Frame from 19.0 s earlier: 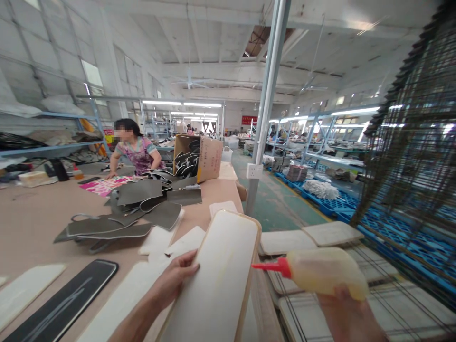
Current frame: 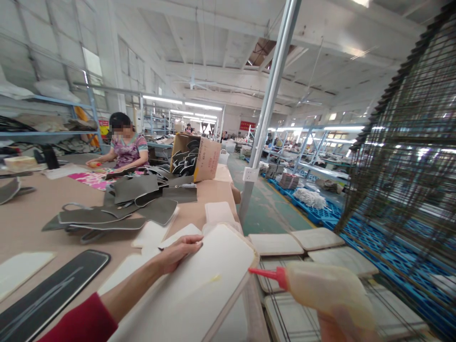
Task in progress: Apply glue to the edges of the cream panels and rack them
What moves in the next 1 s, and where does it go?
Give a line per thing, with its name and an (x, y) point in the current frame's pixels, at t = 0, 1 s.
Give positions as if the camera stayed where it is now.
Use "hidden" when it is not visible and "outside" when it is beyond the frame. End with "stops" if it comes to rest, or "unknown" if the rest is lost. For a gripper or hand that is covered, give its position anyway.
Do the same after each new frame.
cream rounded panel: (192, 294) (183, 302)

